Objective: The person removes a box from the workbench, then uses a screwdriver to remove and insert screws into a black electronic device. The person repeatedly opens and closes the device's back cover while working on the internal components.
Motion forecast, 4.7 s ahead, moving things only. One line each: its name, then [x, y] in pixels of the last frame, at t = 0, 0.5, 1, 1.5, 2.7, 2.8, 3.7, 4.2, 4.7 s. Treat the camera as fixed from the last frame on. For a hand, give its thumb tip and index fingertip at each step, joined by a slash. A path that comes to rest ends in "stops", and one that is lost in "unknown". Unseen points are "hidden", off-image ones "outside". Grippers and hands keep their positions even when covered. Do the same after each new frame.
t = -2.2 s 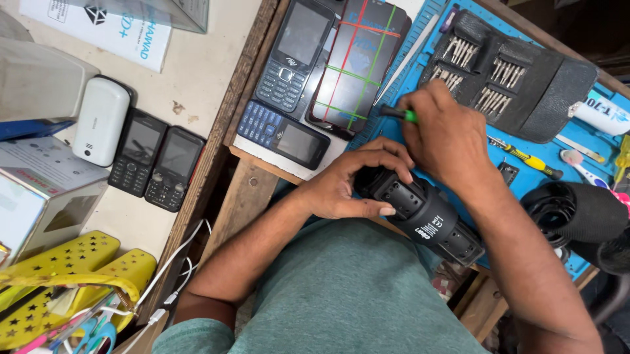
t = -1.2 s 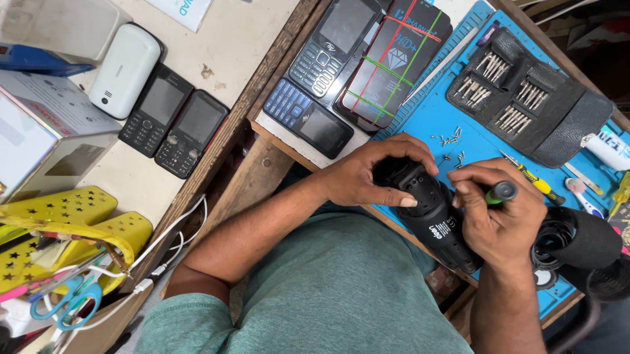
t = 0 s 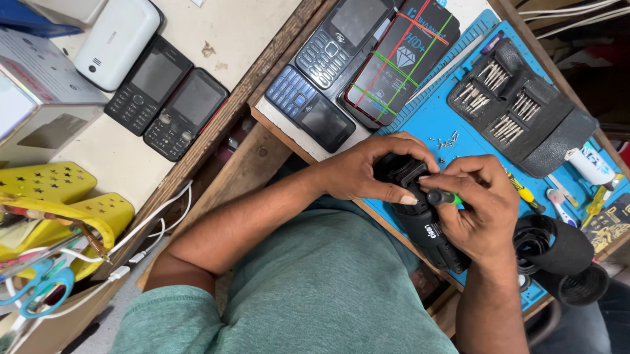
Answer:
green and black screwdriver: [450, 199] [439, 201] [450, 196] [449, 193] [507, 211] [505, 210] [487, 210] [486, 207] [497, 206]
right hand: [433, 188]/[429, 176] [433, 185]/[428, 175] [428, 189]/[432, 172] [423, 181]/[431, 169] [478, 198]/[584, 227] [477, 196]/[578, 228] [466, 212]/[567, 226] [480, 207]/[552, 223] [480, 209]/[579, 213]

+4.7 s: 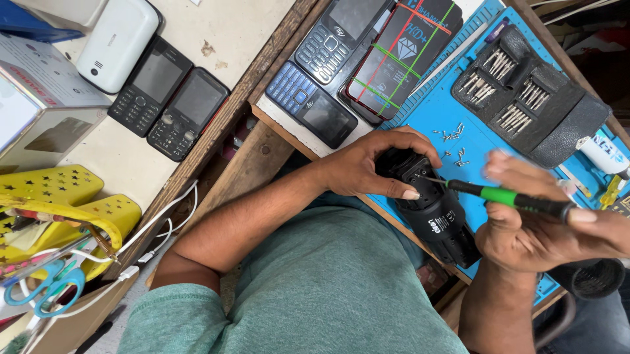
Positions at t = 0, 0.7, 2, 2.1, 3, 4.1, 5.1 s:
green and black screwdriver: [500, 196] [499, 189] [494, 189] [497, 190] [489, 193] [494, 182] [488, 190]
right hand: [483, 200]/[586, 201] [482, 196]/[576, 197] [475, 188]/[563, 209] [472, 192]/[565, 214] [483, 191]/[559, 212] [486, 175]/[568, 196] [479, 178]/[552, 212]

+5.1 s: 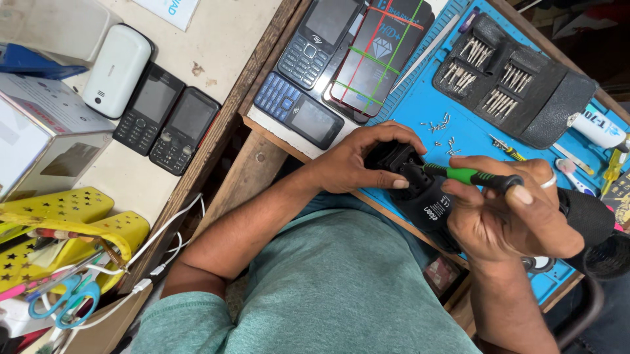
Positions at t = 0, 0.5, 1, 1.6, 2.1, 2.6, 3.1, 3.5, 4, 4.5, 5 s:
green and black screwdriver: [462, 174] [468, 178] [474, 180] [464, 177] [480, 175] [477, 164] [471, 169] [472, 168] [476, 172] [472, 168] [473, 174]
right hand: [455, 163]/[521, 190] [442, 188]/[526, 193] [462, 184]/[540, 185] [457, 184]/[514, 179] [481, 165]/[520, 163] [477, 165]/[561, 164] [460, 184]/[550, 172] [466, 189]/[534, 172] [476, 181]/[545, 173] [463, 198]/[538, 174] [484, 180]/[531, 171]

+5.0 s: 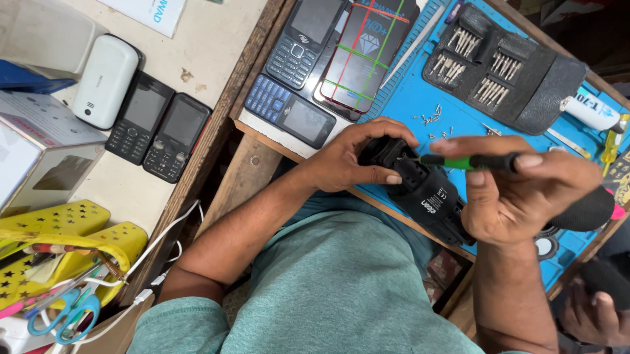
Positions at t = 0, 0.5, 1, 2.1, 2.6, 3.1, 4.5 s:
black cylindrical speaker body: [419, 190] [421, 191] [421, 189] [431, 193] [437, 189] [441, 183] [442, 175]
green and black screwdriver: [458, 161] [464, 165] [503, 159] [528, 159] [503, 146] [548, 162] [504, 170]
left hand: [395, 182]/[412, 143] [398, 184]/[415, 146] [397, 182]/[414, 146] [397, 188]/[414, 151] [397, 192]/[417, 155] [399, 184]/[417, 150] [400, 180]/[418, 134]
right hand: [470, 167]/[514, 155] [467, 168]/[522, 157] [487, 161]/[584, 159] [501, 147]/[499, 141] [491, 141]/[486, 134] [525, 150]/[532, 133] [483, 159]/[494, 156]

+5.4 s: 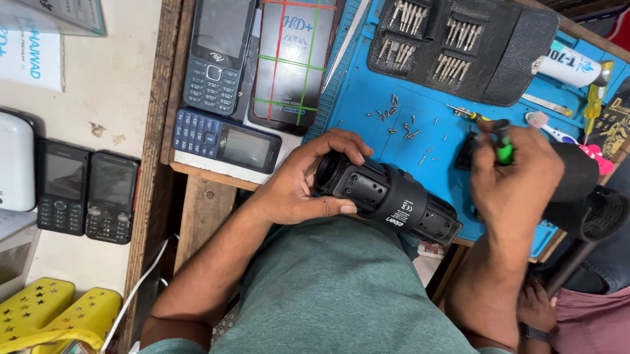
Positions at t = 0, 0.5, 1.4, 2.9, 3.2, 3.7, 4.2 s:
black cylindrical speaker body: [391, 198] [391, 203] [362, 220] [375, 218] [364, 202] [355, 205] [360, 230]
green and black screwdriver: [503, 148] [458, 141] [387, 192] outside hidden hidden outside
left hand: [351, 212]/[359, 163] [353, 216]/[359, 172] [350, 217]/[358, 169] [339, 216]/[350, 171] [335, 207]/[345, 161] [327, 214]/[339, 166] [328, 228]/[339, 181]
right hand: [488, 139]/[491, 139] [445, 134]/[447, 125] [371, 188]/[360, 184] outside outside unknown

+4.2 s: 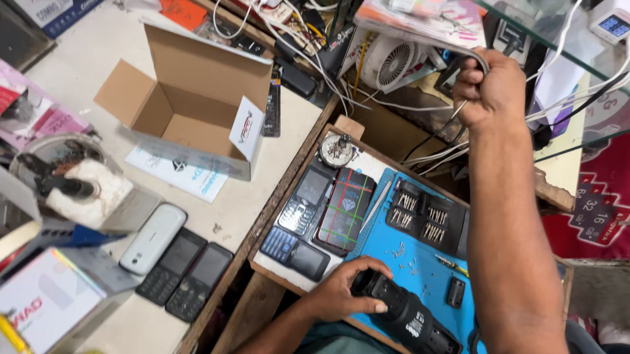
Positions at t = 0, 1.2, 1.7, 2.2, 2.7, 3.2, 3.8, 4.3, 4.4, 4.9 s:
black cylindrical speaker body: [406, 313] [417, 307] [428, 308] [425, 312] [447, 317] [428, 310] [425, 310] stops
green and black screwdriver: [460, 109] outside outside outside outside [493, 307] [476, 296] [470, 297] [467, 298] [460, 298]
orange and pink illustrated notebook: [420, 20] outside outside outside hidden hidden hidden hidden hidden hidden
left hand: [383, 309]/[389, 277] [386, 299]/[394, 267] [394, 293]/[400, 264] [393, 298]/[398, 268] [412, 314]/[418, 280] [411, 317]/[413, 285] stops
right hand: [480, 49]/[477, 50] outside outside outside [553, 323]/[564, 330] [457, 306]/[500, 306] [448, 291]/[511, 291] [442, 296]/[505, 297] [440, 296]/[501, 301] [437, 299]/[493, 308]

